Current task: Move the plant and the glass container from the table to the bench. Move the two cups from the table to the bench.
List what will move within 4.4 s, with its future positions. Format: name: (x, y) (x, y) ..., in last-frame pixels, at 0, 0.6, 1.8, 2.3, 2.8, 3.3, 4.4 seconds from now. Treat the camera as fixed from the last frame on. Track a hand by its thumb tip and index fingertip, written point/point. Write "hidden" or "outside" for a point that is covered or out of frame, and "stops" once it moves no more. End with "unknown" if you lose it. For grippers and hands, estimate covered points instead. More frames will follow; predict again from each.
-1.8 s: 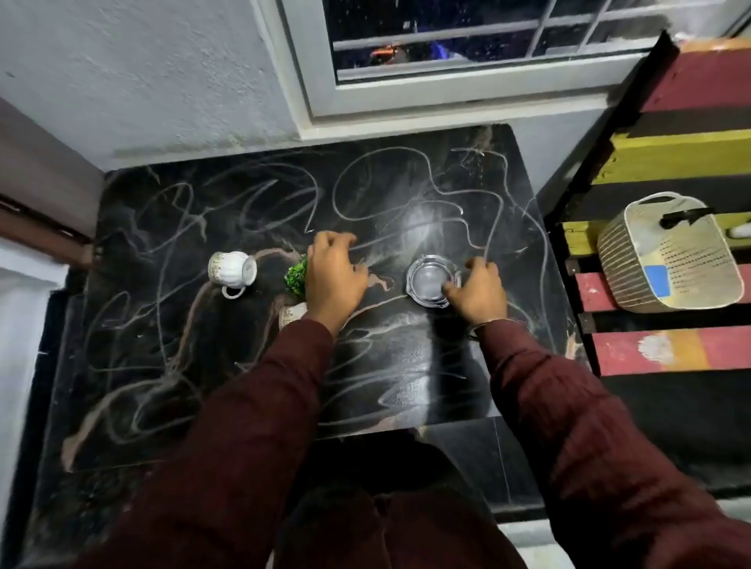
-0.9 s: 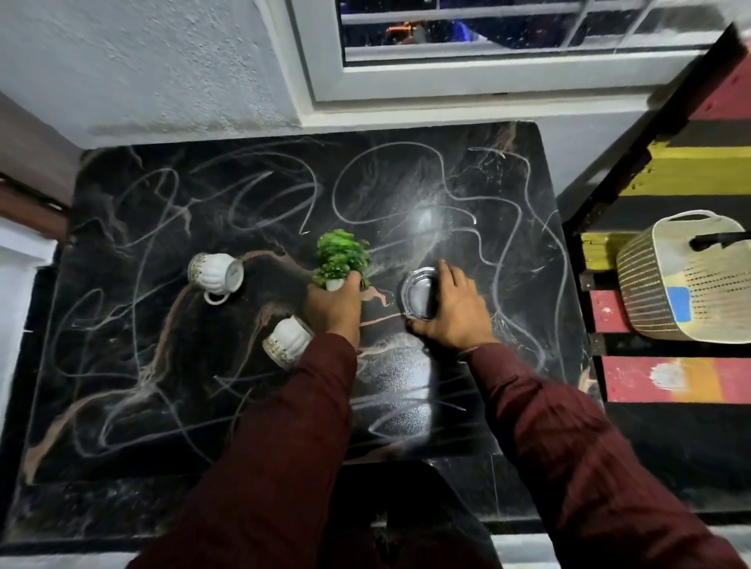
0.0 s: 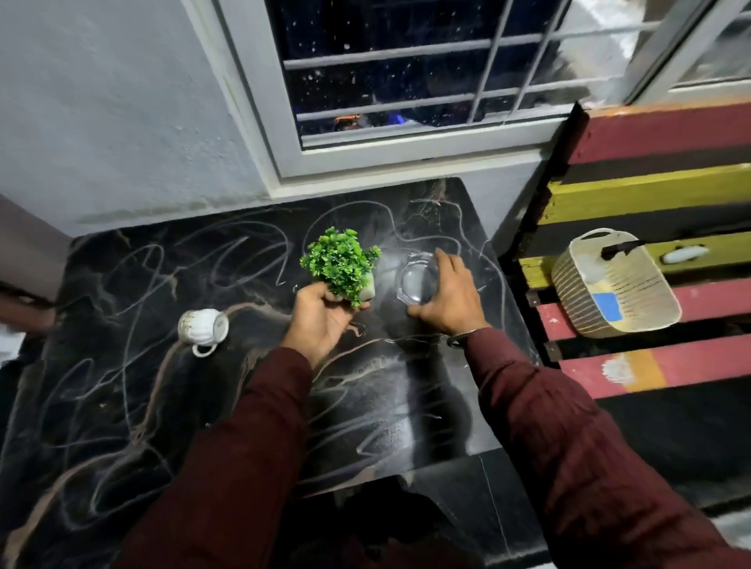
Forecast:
small green potted plant: (341, 266) (479, 259) outside outside outside outside outside
clear round glass container: (419, 280) (577, 295) outside outside outside outside outside
left hand: (342, 301)/(358, 287) (486, 302)/(464, 249) outside outside outside (740, 355)/(728, 324) outside
right hand: (406, 311)/(438, 251) (547, 323)/(617, 272) outside outside outside outside outside

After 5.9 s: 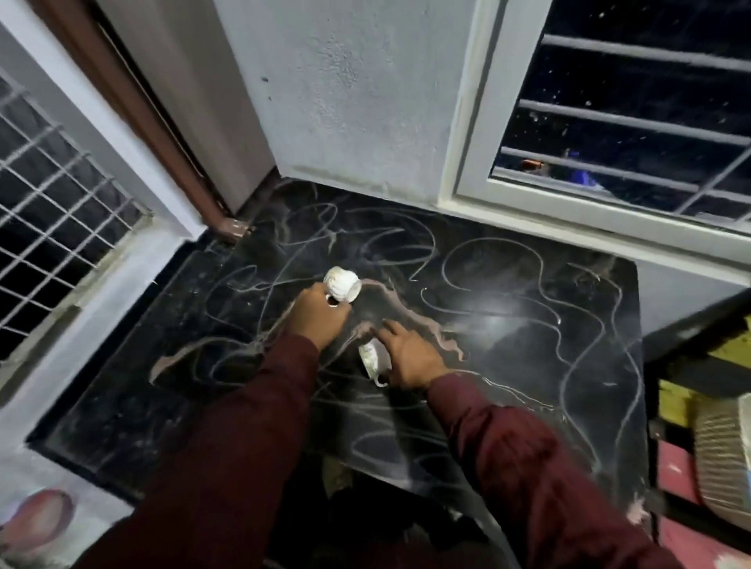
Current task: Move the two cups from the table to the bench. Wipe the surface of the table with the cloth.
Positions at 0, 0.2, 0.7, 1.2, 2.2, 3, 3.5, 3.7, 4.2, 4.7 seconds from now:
white patterned teacup: (341, 284) (348, 287) (363, 298) (426, 303) outside outside outside outside outside outside
white patterned teacup: (375, 359) (370, 359) (406, 348) (480, 343) outside outside outside outside outside outside
left hand: (344, 306)/(331, 299) (339, 291)/(326, 296) (348, 300)/(347, 298) (420, 297)/(423, 296) outside outside outside outside outside outside
right hand: (382, 379)/(373, 331) (376, 364)/(359, 334) (391, 356)/(416, 342) (481, 339)/(481, 339) outside outside outside outside outside outside

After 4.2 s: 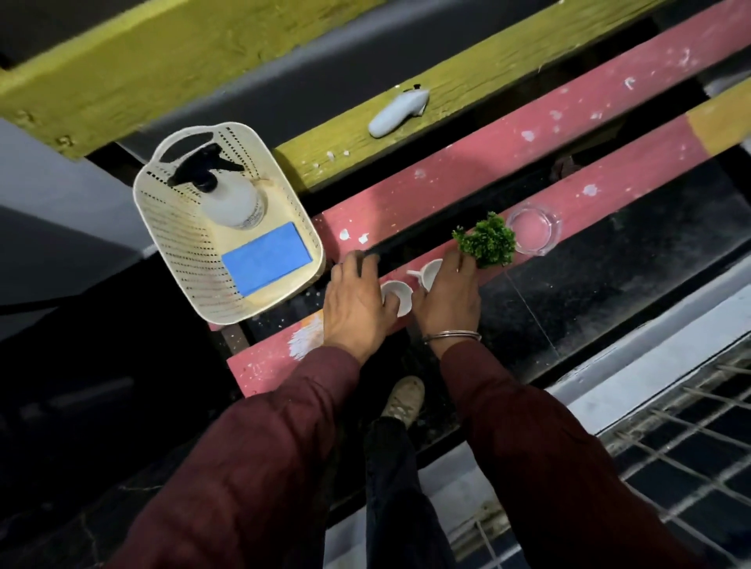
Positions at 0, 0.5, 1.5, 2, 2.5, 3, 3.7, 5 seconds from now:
spray bottle with black trigger: (224, 194) (224, 194) (231, 199) (132, 170) outside hidden hidden outside
folded blue cloth: (266, 258) (266, 258) (248, 265) (194, 237) outside hidden hidden outside
left hand: (390, 296)/(372, 267) (216, 239)/(195, 212) (237, 180)/(221, 172) (109, 105)/(108, 113) unknown
right hand: (418, 287)/(450, 250) (284, 236)/(289, 219) (264, 253)/(267, 241) (219, 226)/(228, 216) outside unknown

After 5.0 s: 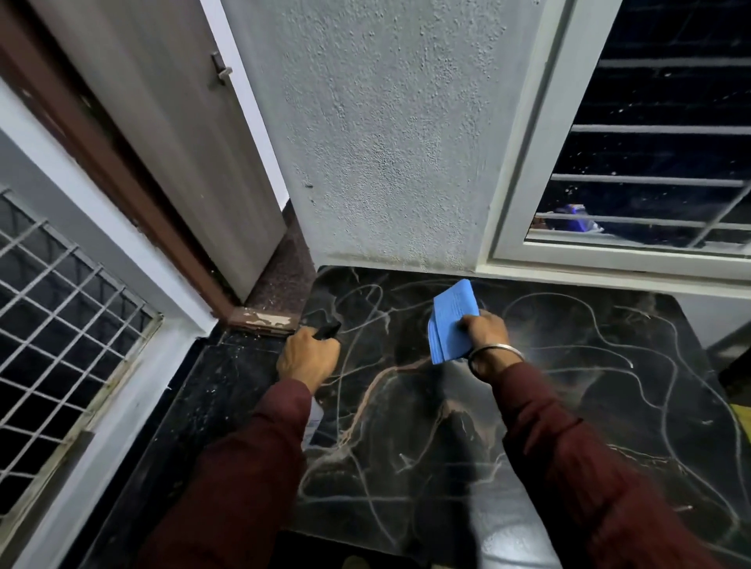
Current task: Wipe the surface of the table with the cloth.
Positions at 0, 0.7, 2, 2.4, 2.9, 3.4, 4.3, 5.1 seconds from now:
spray bottle with black trigger: (312, 387) (301, 336) (302, 328) (302, 330) (314, 330) (327, 329) (351, 329) (377, 316)
folded blue cloth: (452, 320) (425, 293) (323, 280) (418, 282) (384, 315) (420, 324) (399, 302) (415, 296)
left hand: (327, 343)/(321, 337) (312, 303)/(318, 303) (304, 308)/(311, 310) (303, 314)/(312, 307) unknown
right hand: (460, 322)/(460, 315) (418, 313)/(430, 303) (310, 304)/(313, 283) (404, 298)/(411, 280) (386, 338)/(382, 318) (416, 358)/(411, 336) (385, 331)/(390, 309) (399, 326)/(399, 308)

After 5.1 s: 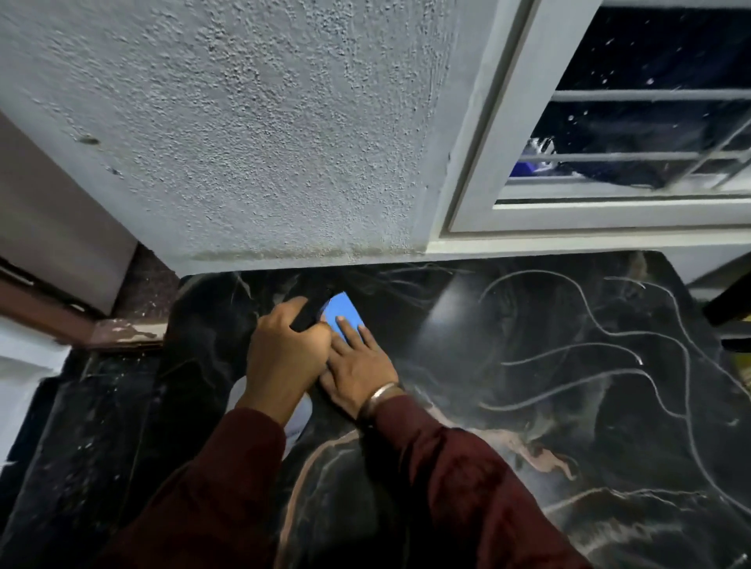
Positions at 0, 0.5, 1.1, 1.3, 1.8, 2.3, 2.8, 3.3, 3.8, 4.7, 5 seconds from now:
spray bottle with black trigger: (276, 393) (336, 379) (353, 416) (358, 430) (358, 432) (378, 441) (435, 412) (509, 384) (537, 373) (573, 417) (527, 447)
folded blue cloth: (341, 316) (499, 278) (523, 304) (480, 328) (575, 334) (636, 371) (430, 321) (610, 268) (632, 259) (690, 331) (524, 393)
left hand: (322, 315)/(324, 309) (364, 313)/(357, 332) (380, 328)/(386, 341) (388, 338)/(389, 351) (403, 354)/(394, 378) (439, 383)/(444, 400) (480, 336)/(477, 342) (531, 315)/(537, 331) (560, 304)/(568, 319) (593, 347)/(607, 369) (562, 369)/(569, 384)
right hand: (322, 372)/(319, 337) (468, 299)/(485, 282) (508, 336)/(507, 304) (456, 366)/(463, 338) (548, 364)/(557, 338) (599, 392)/(620, 369) (414, 379)/(407, 345) (575, 289)/(591, 267) (617, 282)/(617, 257) (659, 353)/(661, 330) (525, 449)/(504, 412)

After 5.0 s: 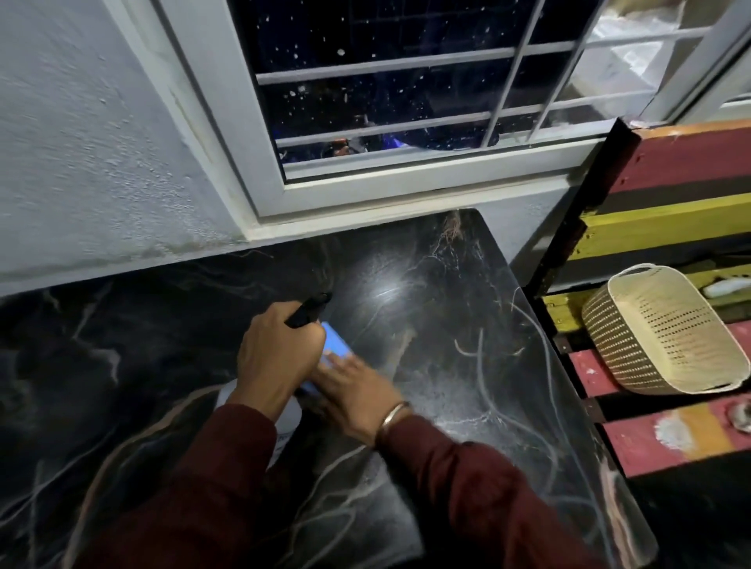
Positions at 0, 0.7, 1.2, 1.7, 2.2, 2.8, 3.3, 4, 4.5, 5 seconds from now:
spray bottle with black trigger: (266, 397) (185, 474) (170, 482) (295, 471) (360, 435) (384, 459) (240, 516) outside outside (10, 547)
folded blue cloth: (327, 352) (310, 390) (349, 326) (527, 349) (509, 285) (438, 427) (323, 426) (333, 382) (222, 348) (239, 291)
left hand: (308, 322)/(313, 334) (257, 395)/(254, 403) (238, 394)/(226, 422) (345, 396)/(343, 417) (408, 362)/(407, 385) (432, 385)/(426, 407) (298, 424)/(296, 437) (152, 494)/(166, 492) (54, 464)/(57, 481) (55, 442)/(53, 461)
right hand: (323, 402)/(311, 373) (307, 445)/(301, 405) (329, 360)/(341, 328) (503, 377)/(513, 357) (480, 306)/(495, 281) (438, 490)/(424, 444) (307, 493)/(302, 448) (317, 422)/(325, 377) (204, 396)/(223, 357) (218, 330)/(232, 298)

